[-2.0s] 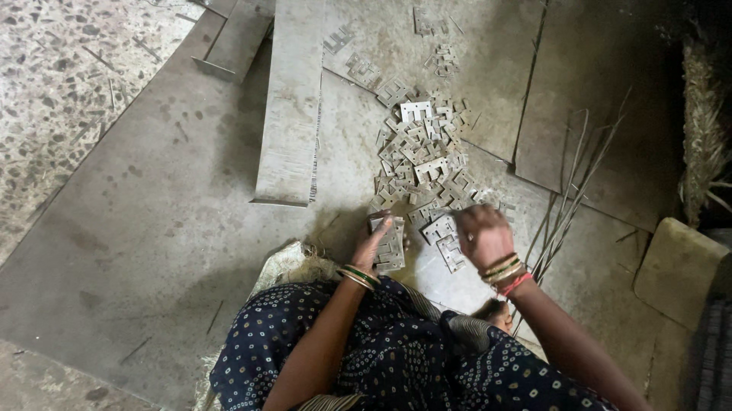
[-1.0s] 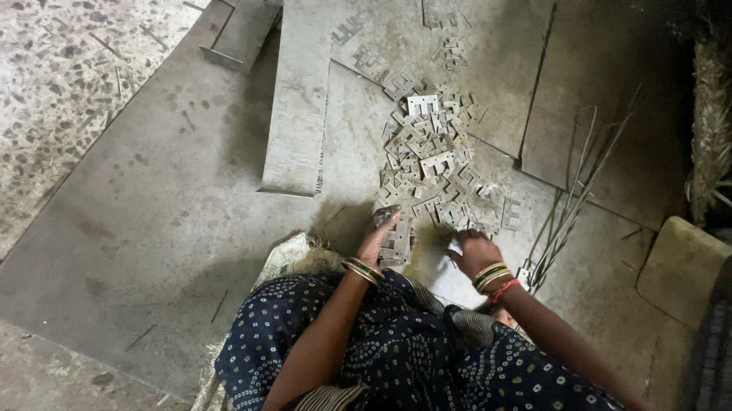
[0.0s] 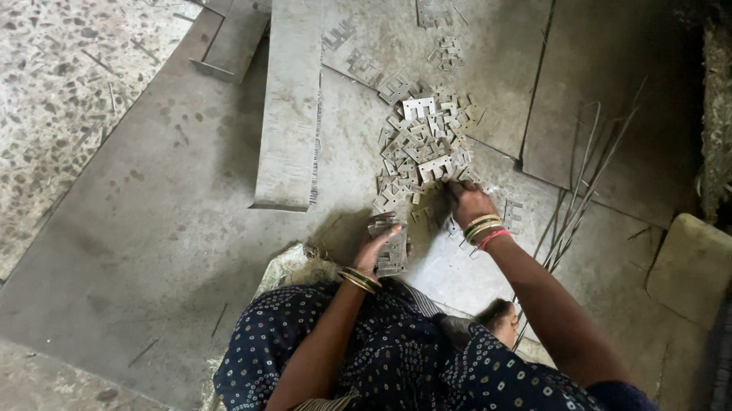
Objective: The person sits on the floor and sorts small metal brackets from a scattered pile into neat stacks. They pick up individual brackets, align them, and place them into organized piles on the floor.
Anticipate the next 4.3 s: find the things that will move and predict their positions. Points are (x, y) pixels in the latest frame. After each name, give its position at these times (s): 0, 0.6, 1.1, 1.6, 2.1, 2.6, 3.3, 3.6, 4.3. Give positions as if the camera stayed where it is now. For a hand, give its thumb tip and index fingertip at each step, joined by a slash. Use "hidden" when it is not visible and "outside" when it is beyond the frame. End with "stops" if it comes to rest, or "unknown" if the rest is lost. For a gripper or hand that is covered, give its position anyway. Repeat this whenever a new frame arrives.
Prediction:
right hand: (446, 191)/(446, 172) (450, 208)/(455, 203) (444, 223)/(448, 209) (416, 231)/(424, 226) (449, 209)/(450, 192) (486, 228)/(486, 217) (436, 228)/(442, 215) (446, 225)/(453, 198) (477, 204)/(474, 195)

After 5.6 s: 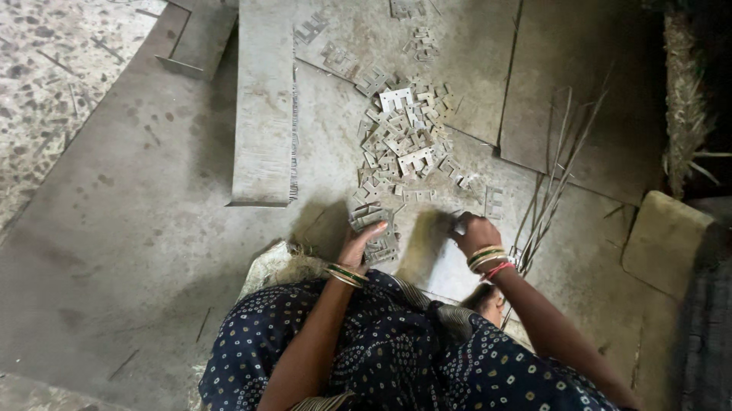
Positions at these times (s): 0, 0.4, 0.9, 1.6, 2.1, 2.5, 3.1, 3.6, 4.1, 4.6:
thick stack of E-shaped metal brackets: (375, 234) (375, 234) (369, 237) (368, 236) (371, 237) (370, 240) (374, 235) (385, 219) (349, 171) (267, 86)
dark gray E-shaped metal bracket: (494, 203) (494, 203) (494, 203) (476, 202) (463, 201) hidden hidden hidden hidden hidden
left hand: (382, 227)/(381, 213) (376, 224)/(374, 211) (370, 229)/(378, 223) (371, 227)/(377, 219) (374, 229)/(380, 223) (373, 232)/(375, 225) (380, 229)/(378, 215) (387, 210)/(386, 197) (326, 149)/(320, 133) (295, 110)/(257, 60)
right hand: (445, 229)/(458, 220) (443, 220)/(451, 215) (398, 224)/(402, 189) (491, 203)/(501, 202) (469, 215)/(464, 201) (444, 185)/(435, 163) (424, 215)/(427, 204) (402, 213)/(402, 202) unknown

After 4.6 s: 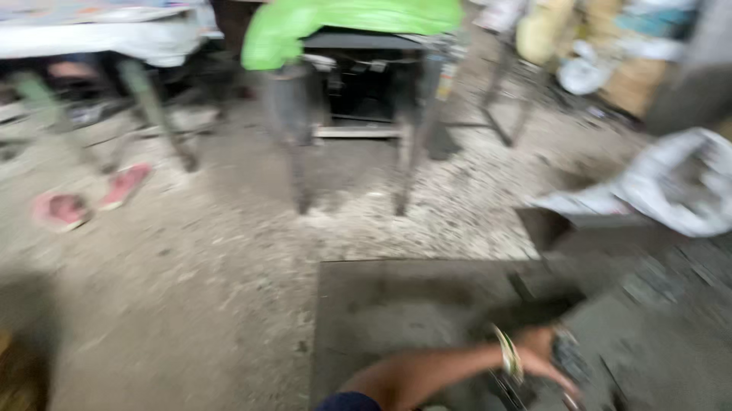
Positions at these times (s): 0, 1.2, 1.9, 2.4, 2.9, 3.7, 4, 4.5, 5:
thick stack of E-shaped metal brackets: (570, 360) (533, 385) (540, 372) (538, 377) (534, 380) (534, 377) (537, 375) (597, 334) (616, 323)
left hand: (577, 394)/(577, 342) (560, 384)/(542, 375) (524, 309)/(549, 329) (535, 332)/(548, 360) (520, 325)/(545, 346) (531, 334)/(537, 367) (549, 358)/(537, 334) (546, 410)/(558, 369) outside/(556, 381)
right hand: (568, 390)/(614, 386) (507, 405)/(571, 382) (496, 401)/(580, 382) (504, 405)/(569, 377) (497, 398)/(575, 389) (496, 391)/(572, 370) (509, 397)/(557, 363) (570, 351)/(615, 326) (591, 344)/(632, 317)

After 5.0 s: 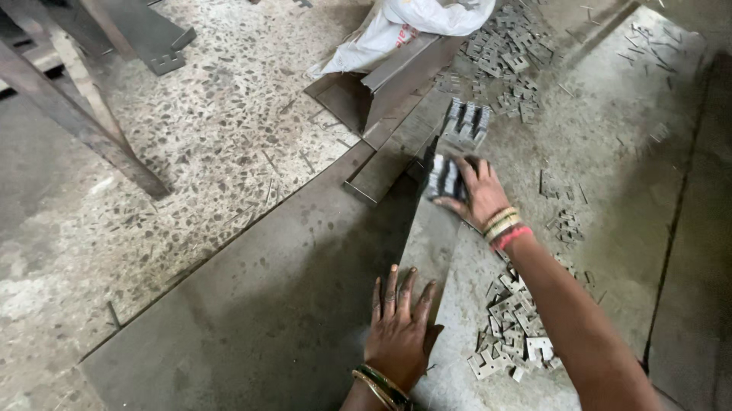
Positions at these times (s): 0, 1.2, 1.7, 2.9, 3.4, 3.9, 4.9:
thick stack of E-shaped metal brackets: (450, 178) (459, 148) stops
small stack of E-shaped metal brackets: hidden hidden hidden (486, 367) (471, 372) (464, 363) (473, 373)
shiny E-shaped bracket with holes: (541, 348) (541, 348) hidden (540, 385) hidden hidden hidden
left hand: (442, 324)/(430, 279) (434, 328)/(423, 281) (480, 407)/(480, 384) (489, 352)/(487, 349) (481, 360)/(477, 349) (479, 364)/(472, 342) (491, 374)/(488, 349)
right hand: (436, 204)/(455, 154) (551, 288)/(571, 245) (530, 346)/(524, 307) (540, 392)/(548, 369) (549, 403)/(545, 376) (552, 400)/(538, 359) (592, 394)/(590, 379)

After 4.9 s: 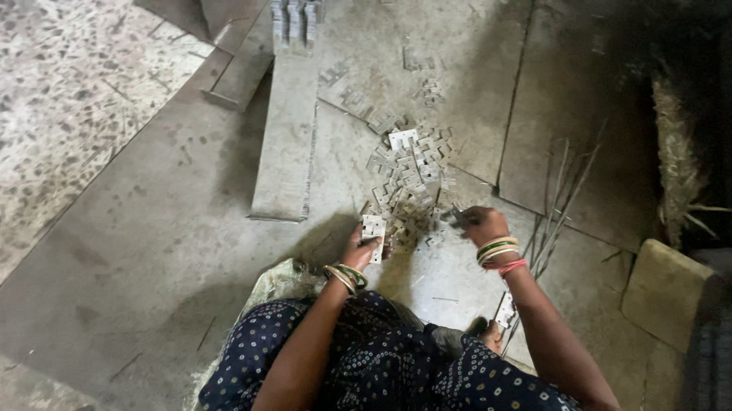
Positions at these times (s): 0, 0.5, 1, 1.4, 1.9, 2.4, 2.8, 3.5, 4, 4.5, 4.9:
small stack of E-shaped metal brackets: (373, 237) (373, 235) (368, 237) (365, 232) (352, 244) (358, 244) (362, 243) (363, 250) (374, 249) (363, 242) (361, 241)
left hand: (386, 233)/(382, 216) (386, 230)/(382, 210) (381, 225)/(368, 208) (379, 223)/(371, 207) (357, 235)/(354, 221) (363, 229)/(357, 222) (371, 232)/(364, 222) (355, 228)/(367, 232) (361, 224)/(376, 226) (351, 219)/(370, 226) (346, 220)/(366, 224)
right hand: (460, 222)/(458, 212) (455, 204)/(451, 195) (437, 62)/(430, 52) (443, 151)/(439, 148) (408, 207)/(386, 189) (423, 205)/(424, 197) (415, 241)/(401, 223) (408, 199)/(417, 191) (424, 230)/(414, 215) (445, 212)/(448, 180) (407, 225)/(411, 201)

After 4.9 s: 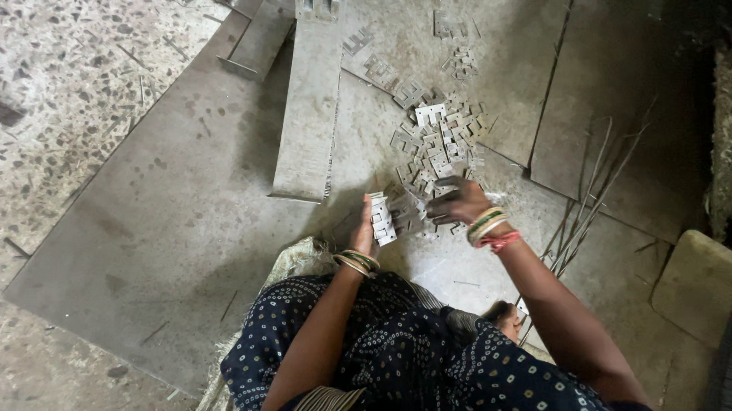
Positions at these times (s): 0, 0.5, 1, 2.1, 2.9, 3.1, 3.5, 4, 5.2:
small stack of E-shaped metal brackets: (381, 219) (377, 229) (390, 228) (382, 227) (381, 228) (380, 230) (388, 234) stops
left hand: (366, 198)/(386, 202) (360, 201)/(381, 206) (366, 192)/(388, 196) (357, 197)/(381, 201) (358, 198)/(388, 207) (363, 196)/(388, 210) (377, 199)/(399, 216) (378, 199)/(400, 220) (372, 200)/(390, 200)
right hand: (430, 205)/(435, 180) (409, 199)/(416, 187) (426, 218)/(419, 201) (410, 222)/(409, 217) (431, 206)/(446, 199) (437, 217)/(439, 210) (447, 219)/(454, 209) (434, 223)/(439, 210) (450, 217)/(450, 210)

